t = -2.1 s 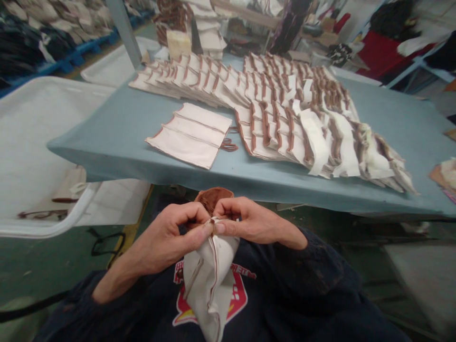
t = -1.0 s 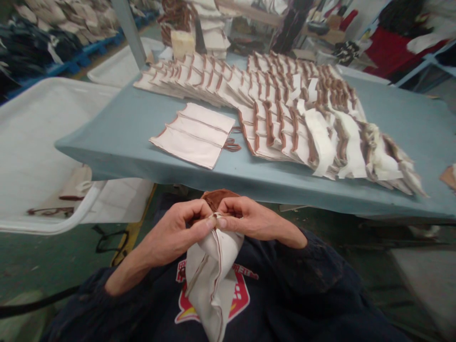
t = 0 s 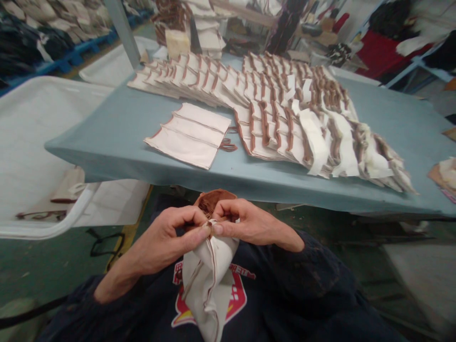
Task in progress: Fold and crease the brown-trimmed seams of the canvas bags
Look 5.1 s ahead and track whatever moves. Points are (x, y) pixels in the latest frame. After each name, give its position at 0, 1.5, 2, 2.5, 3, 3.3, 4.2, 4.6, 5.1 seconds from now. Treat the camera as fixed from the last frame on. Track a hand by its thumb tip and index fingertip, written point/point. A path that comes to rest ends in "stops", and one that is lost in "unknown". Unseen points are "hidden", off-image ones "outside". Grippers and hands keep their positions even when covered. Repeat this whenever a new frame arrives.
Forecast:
left hand: (211, 228)/(202, 241) (200, 220)/(188, 244) (206, 228)/(197, 245) (211, 228)/(201, 241) (212, 231)/(201, 241) (211, 227)/(202, 239) stops
right hand: (206, 233)/(216, 230) (193, 235)/(209, 238) (201, 222)/(212, 235) (205, 224)/(219, 226) (206, 238)/(220, 232) (205, 231)/(222, 231) (203, 227)/(220, 229) stops

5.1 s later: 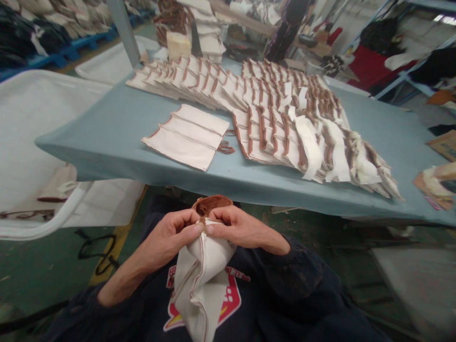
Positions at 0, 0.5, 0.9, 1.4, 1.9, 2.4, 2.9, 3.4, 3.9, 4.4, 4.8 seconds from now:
left hand: (208, 226)/(197, 237) (207, 227)/(196, 238) (205, 225)/(196, 237) (204, 224)/(193, 237) (204, 224)/(196, 237) (204, 224)/(193, 238) (201, 240)/(187, 256) (205, 244)/(186, 258) (207, 242)/(191, 255) (204, 238)/(187, 250) (203, 236)/(187, 248)
right hand: (199, 229)/(217, 232) (198, 230)/(214, 234) (198, 230)/(214, 232) (197, 229)/(212, 234) (198, 227)/(210, 236) (194, 233)/(213, 235) (191, 254)/(215, 245) (190, 253)/(214, 247) (195, 249)/(217, 245) (195, 248)/(216, 243) (193, 246)/(213, 243)

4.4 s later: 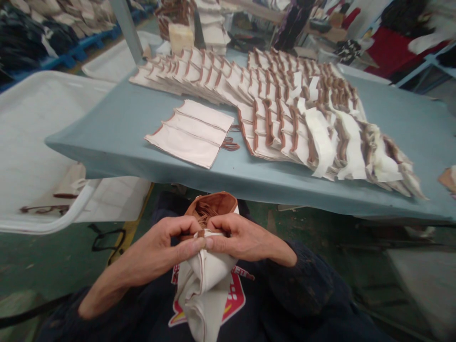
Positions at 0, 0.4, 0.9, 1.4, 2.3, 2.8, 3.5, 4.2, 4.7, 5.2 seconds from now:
cream canvas bag with brown trim: (206, 266) (205, 266) (204, 265) (204, 264) (204, 266) (204, 266) (203, 266) (200, 263) (223, 240) (218, 257)
left hand: (207, 239)/(190, 251) (206, 236)/(190, 249) (204, 232)/(193, 244) (204, 227)/(192, 241) (205, 228)/(192, 242) (205, 227)/(191, 241) (202, 235)/(191, 248) (199, 231)/(193, 242) (200, 205)/(203, 212) (197, 218)/(203, 233)
right hand: (198, 249)/(220, 244) (196, 248)/(217, 244) (193, 244)/(215, 241) (193, 238)/(213, 241) (193, 243)/(210, 243) (195, 236)/(212, 243) (190, 249)/(212, 246) (193, 241)/(221, 236) (205, 214)/(230, 213) (207, 231)/(222, 231)

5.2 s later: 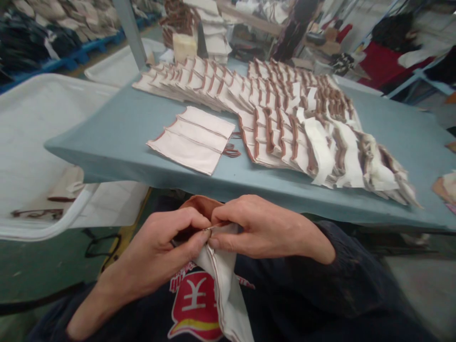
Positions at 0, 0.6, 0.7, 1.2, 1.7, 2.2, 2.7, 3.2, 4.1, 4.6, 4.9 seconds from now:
cream canvas bag with brown trim: (222, 270) (229, 270) (230, 269) (243, 272) (236, 266) (235, 275) (237, 290) (233, 284) (230, 279) stops
left hand: (201, 229)/(207, 244) (211, 240)/(218, 244) (211, 239)/(224, 244) (222, 257)/(234, 238) (212, 249)/(227, 222) (228, 226)/(203, 255) (236, 260)/(206, 279) (214, 253)/(204, 276) (218, 254)/(201, 274) (217, 256)/(203, 270) (218, 261)/(201, 269)
right hand: (211, 242)/(226, 241) (213, 257)/(229, 250) (218, 237)/(236, 246) (227, 217)/(230, 245) (228, 214)/(232, 239) (215, 252)/(236, 255) (217, 287)/(241, 265) (237, 249)/(232, 263) (214, 250)/(235, 256) (212, 246)/(232, 253) (212, 241)/(225, 248)

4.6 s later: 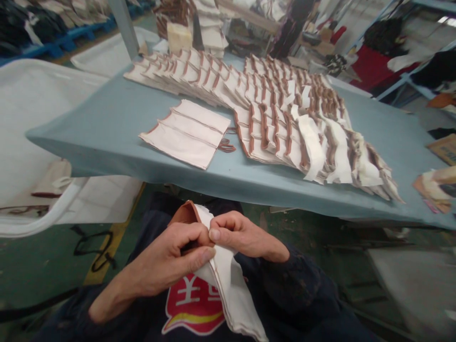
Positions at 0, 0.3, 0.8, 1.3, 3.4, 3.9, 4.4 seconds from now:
cream canvas bag with brown trim: (222, 268) (225, 266) (222, 261) (222, 265) (200, 207) outside (44, 169)
left hand: (210, 247)/(196, 260) (211, 252)/(194, 260) (207, 236)/(188, 246) (206, 246)/(186, 257) (219, 246)/(203, 256) outside (47, 118)/(84, 137)
right hand: (205, 235)/(225, 244) (205, 232)/(218, 240) (198, 224)/(210, 236) (201, 235)/(214, 238) unknown

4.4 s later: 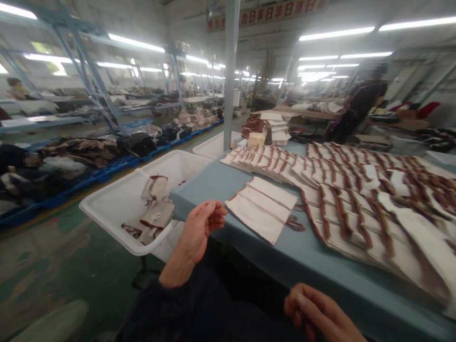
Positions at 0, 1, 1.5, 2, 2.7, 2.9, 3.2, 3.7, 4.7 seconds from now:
cream canvas bag with brown trim: (262, 207) (256, 204) (294, 233) outside (302, 311) outside outside outside outside
left hand: (217, 202)/(217, 206) (237, 221)/(233, 223) (227, 216)/(226, 216) (286, 281)/(286, 290) (279, 300)/(281, 317) (282, 311)/(284, 328) (290, 323)/(282, 334) (285, 314)/(279, 327) (291, 313)/(277, 330)
right hand: (290, 286)/(286, 311) (256, 232)/(253, 226) (325, 231)/(312, 251) outside (328, 333)/(321, 323) (314, 327)/(309, 318) (309, 318)/(305, 324) (278, 319)/(287, 323) (285, 319)/(288, 330)

